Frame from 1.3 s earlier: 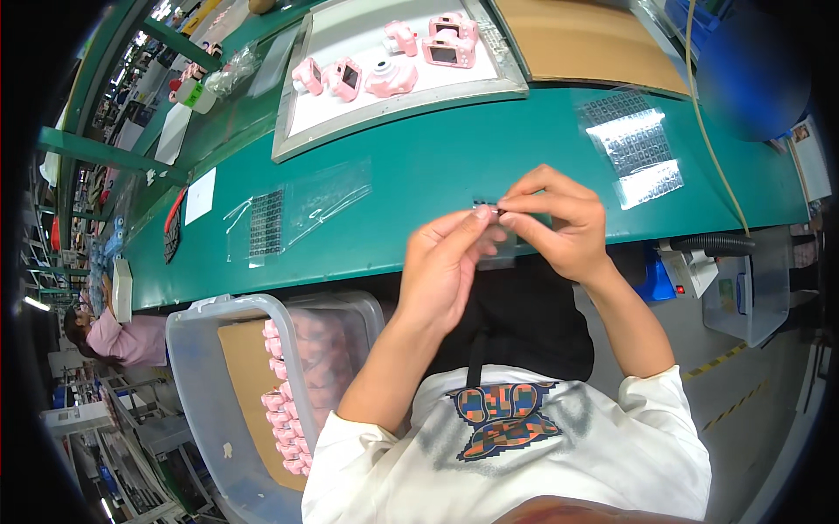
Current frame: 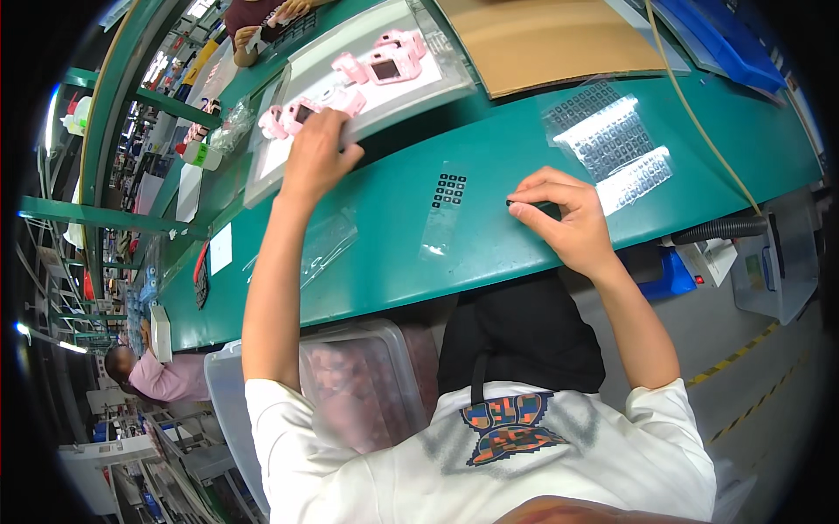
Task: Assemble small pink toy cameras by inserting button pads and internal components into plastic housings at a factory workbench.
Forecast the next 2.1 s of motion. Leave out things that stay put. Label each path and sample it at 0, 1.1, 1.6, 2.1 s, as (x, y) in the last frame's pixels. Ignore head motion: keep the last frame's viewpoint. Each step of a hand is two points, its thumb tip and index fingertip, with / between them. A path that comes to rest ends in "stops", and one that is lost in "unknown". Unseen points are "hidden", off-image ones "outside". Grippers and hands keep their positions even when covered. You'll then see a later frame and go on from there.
white tray of pink toy cameras: (357, 89) (338, 56) (325, 62) (325, 64)
left hand: (349, 143)/(346, 118) (314, 89)/(317, 74) (318, 101)/(315, 91) (306, 94)/(303, 79)

